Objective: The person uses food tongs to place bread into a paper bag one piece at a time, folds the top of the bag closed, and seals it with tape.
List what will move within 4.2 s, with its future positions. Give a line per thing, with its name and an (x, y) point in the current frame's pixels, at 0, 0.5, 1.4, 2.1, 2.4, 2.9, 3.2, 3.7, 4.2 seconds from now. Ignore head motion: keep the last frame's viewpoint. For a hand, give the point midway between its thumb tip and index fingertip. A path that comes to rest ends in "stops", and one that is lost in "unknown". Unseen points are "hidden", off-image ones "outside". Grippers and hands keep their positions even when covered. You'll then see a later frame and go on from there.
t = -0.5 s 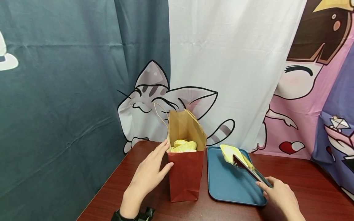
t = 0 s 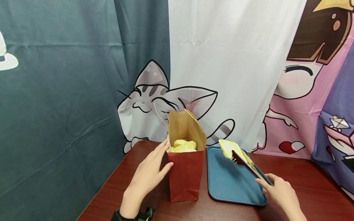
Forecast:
metal food tongs: (253, 168) (252, 165) (253, 161) (252, 158) (252, 155) (246, 153) (234, 155) (227, 159) (224, 159)
yellow bread piece: (231, 149) (230, 144) (229, 137) (227, 133) (226, 126) (220, 121) (210, 121) (200, 126) (196, 140)
right hand: (254, 177) (254, 174) (254, 171) (253, 169) (252, 166) (245, 164) (235, 166) (227, 169) (226, 168)

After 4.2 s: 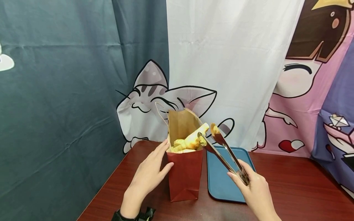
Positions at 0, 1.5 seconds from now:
metal food tongs: (223, 158) (240, 177)
right hand: (226, 167) (244, 186)

